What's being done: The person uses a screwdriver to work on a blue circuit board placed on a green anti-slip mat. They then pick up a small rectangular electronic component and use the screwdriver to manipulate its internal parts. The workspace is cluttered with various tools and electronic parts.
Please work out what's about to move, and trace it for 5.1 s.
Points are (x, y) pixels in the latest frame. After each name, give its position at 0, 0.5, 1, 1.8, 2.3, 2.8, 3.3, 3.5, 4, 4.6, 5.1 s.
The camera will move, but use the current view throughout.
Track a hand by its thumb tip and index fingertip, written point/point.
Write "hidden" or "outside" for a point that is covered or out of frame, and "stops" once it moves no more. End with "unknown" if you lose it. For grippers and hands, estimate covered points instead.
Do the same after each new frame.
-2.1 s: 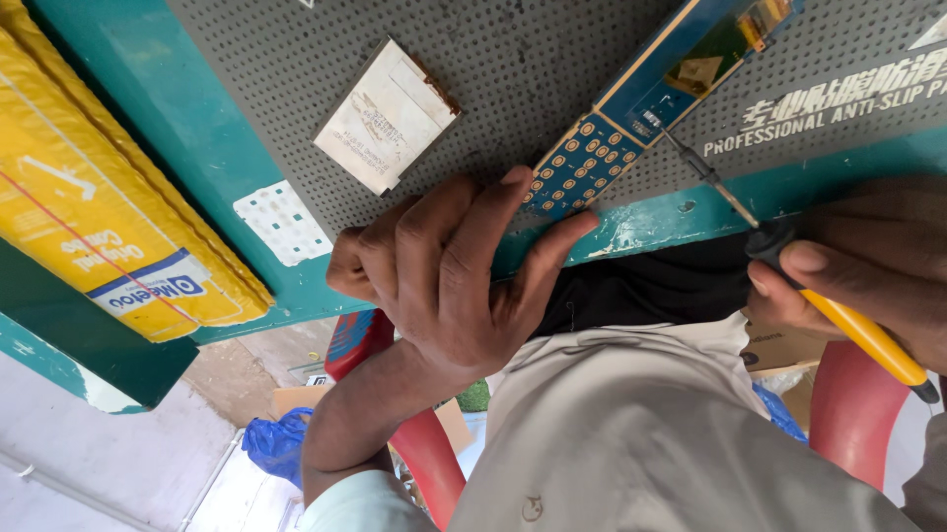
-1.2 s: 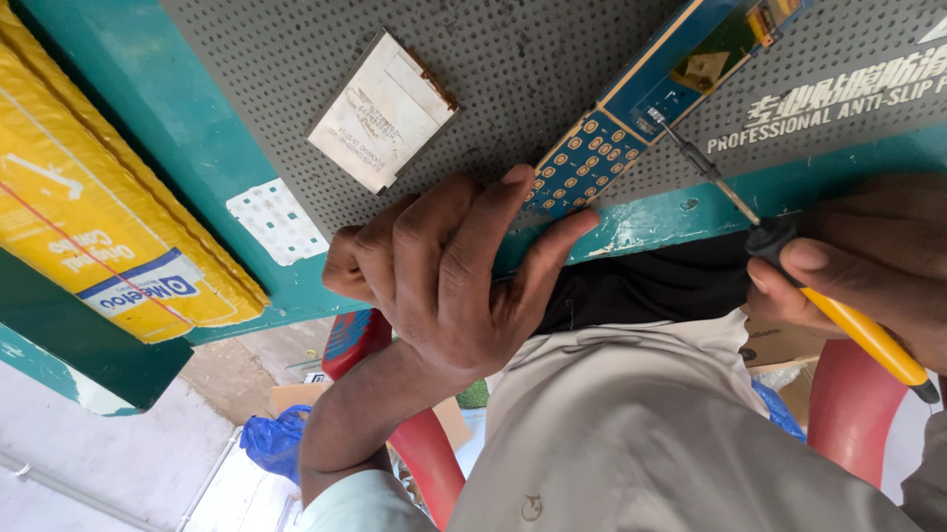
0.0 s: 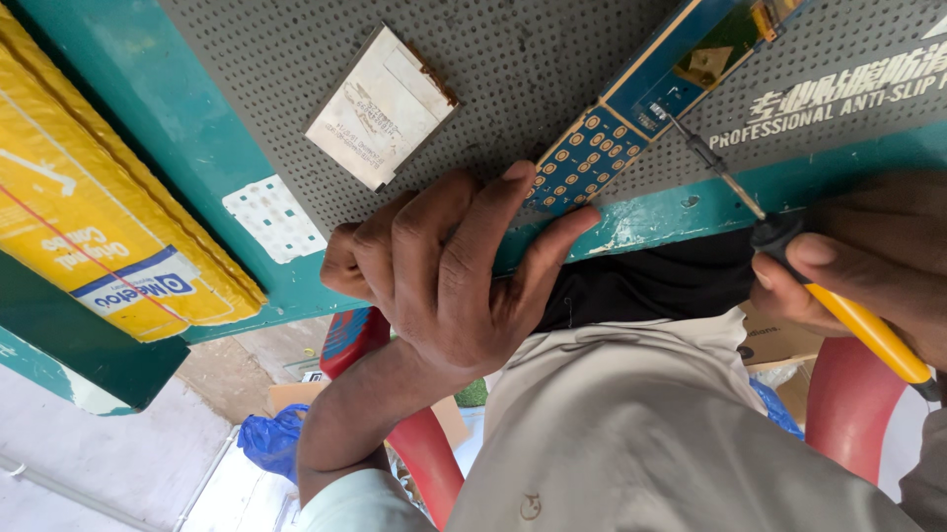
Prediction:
yellow-handled soldering iron: (803, 270) (795, 270) (797, 272) (828, 271) (825, 267) (819, 261) (816, 263) (814, 266) (830, 271) outside outside
blue phone circuit board: (657, 87) (654, 87) (653, 88) (648, 86) (649, 82) (647, 77) (649, 83) (647, 90) (652, 83) (631, 110) (636, 100)
left hand: (596, 215)/(504, 176) (595, 214)/(503, 174) (597, 215)/(506, 176) (597, 225)/(496, 158) (595, 219)/(498, 150) (601, 227)/(487, 142) (596, 222)/(493, 155) (592, 228)/(493, 160) (590, 230)/(494, 158) (576, 243)/(488, 166) (578, 236)/(492, 162)
right hand: (768, 271)/(770, 266) (766, 281)/(771, 268) (769, 284)/(768, 269) (788, 274)/(800, 259) (797, 253)/(812, 245) (812, 251)/(802, 262) (801, 267)/(795, 253) (785, 271)/(785, 248) (783, 269)/(852, 264) outside outside

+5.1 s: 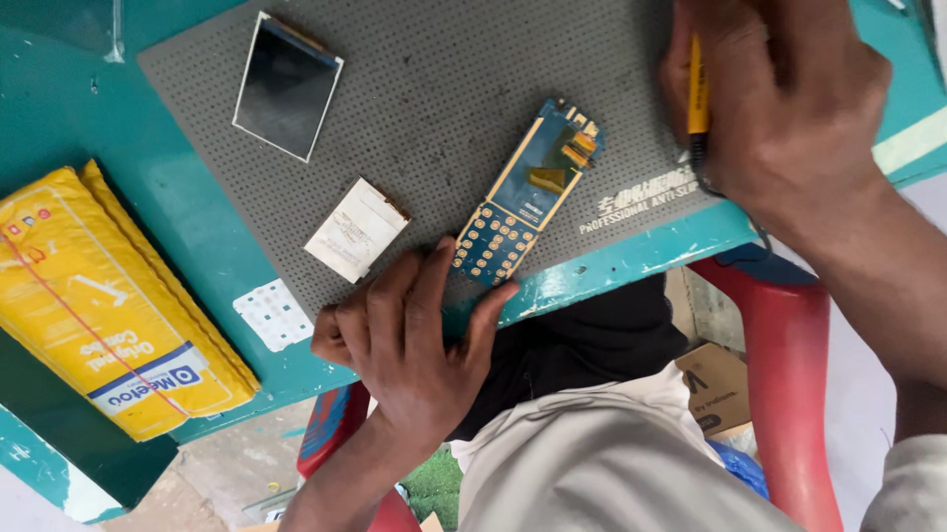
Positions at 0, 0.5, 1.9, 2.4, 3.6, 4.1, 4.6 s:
yellow-handled soldering iron: (698, 59) (705, 63) (706, 70) (746, 263) (671, 289) (663, 283) (662, 280)
right hand: (713, 45)/outside (731, 63)/(731, 35) (727, 91)/(742, 56) (688, 284)/(726, 257) (666, 310)/(673, 274) (652, 298)/(667, 269) (650, 292)/(666, 263)

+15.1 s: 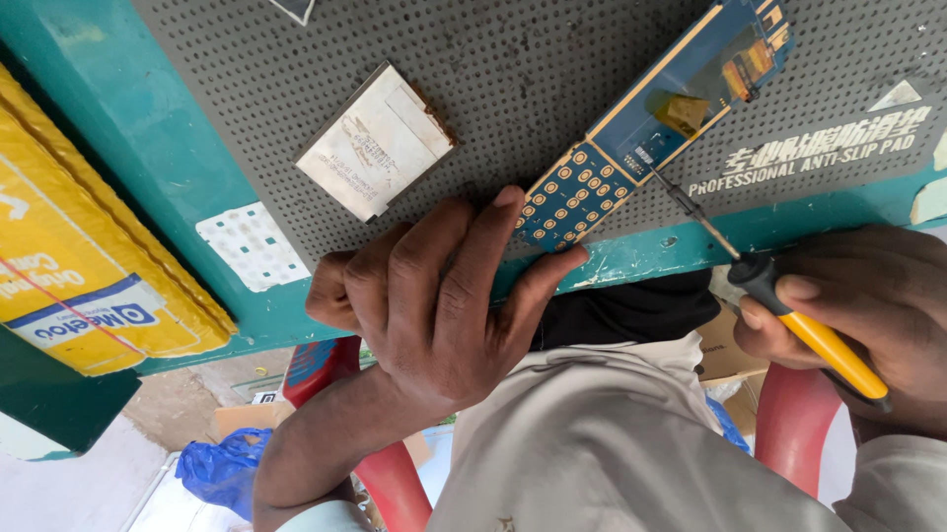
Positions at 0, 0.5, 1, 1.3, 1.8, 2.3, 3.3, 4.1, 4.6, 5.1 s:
yellow-handled soldering iron: (769, 293) (768, 291) (771, 291) (771, 289) (780, 292) (729, 307) (783, 277) outside outside (894, 136)
blue phone circuit board: (650, 126) (651, 125) (651, 125) (653, 124) (660, 120) (609, 204) (605, 89) outside outside outside
left hand: (582, 256)/(498, 195) (582, 254)/(502, 198) (584, 251)/(498, 198) (585, 252)/(500, 198) (587, 255)/(499, 201) (568, 308)/(513, 250) (560, 268)/(492, 189) (551, 221)/(443, 122) (546, 183)/(420, 78) (573, 157)/(450, 38)
right hand: (753, 301)/(795, 277) (752, 299)/(797, 274) (753, 302)/(798, 274) (753, 299)/(796, 272) (764, 300)/(811, 273) (720, 292)/(744, 290) (760, 271)/(793, 264) outside (916, 201)/outside (785, 190)/(841, 181)

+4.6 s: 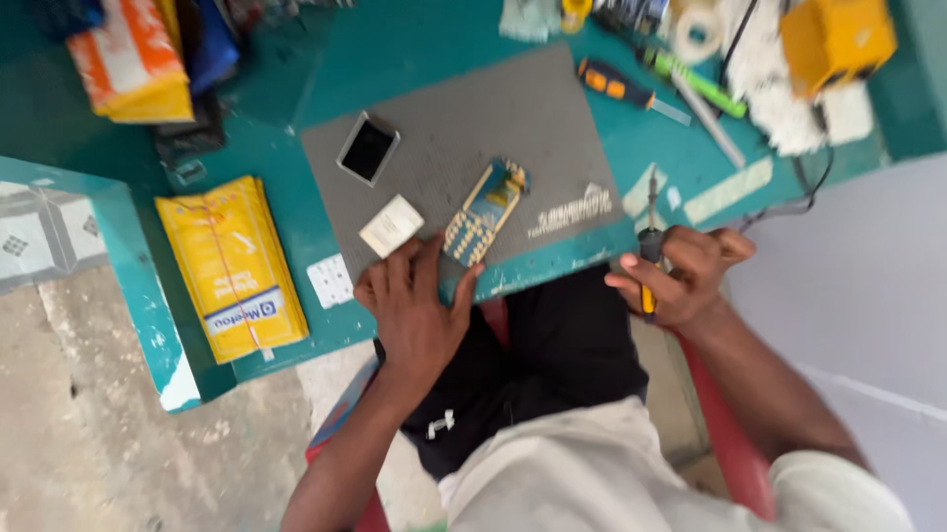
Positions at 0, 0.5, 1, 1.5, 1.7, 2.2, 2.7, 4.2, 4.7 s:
yellow-handled soldering iron: (650, 248) (630, 280) (635, 298) (641, 291) (639, 292) (701, 236) (683, 219) (672, 216) (671, 214)
blue phone circuit board: (485, 213) (494, 208) (497, 209) (496, 210) (495, 205) (497, 196) stops
white rectangular display module: (391, 225) (391, 225) (391, 225) (391, 225) (391, 225) (391, 225) (391, 225) (391, 225) (365, 217)
left hand: (476, 273)/(436, 236) (486, 267)/(445, 229) (489, 266)/(449, 227) (487, 265)/(447, 226) (487, 265)/(447, 224) (514, 365)/(497, 326) outside (413, 352)/(413, 338) (391, 240)/(348, 207)
right hand: (606, 278)/(625, 257) (606, 312)/(618, 298) (609, 307)/(622, 302) (620, 300)/(624, 302) (625, 301)/(624, 301) (661, 263)/(678, 249) (651, 247)/(668, 230) (643, 245)/(664, 228) (643, 244)/(663, 229)

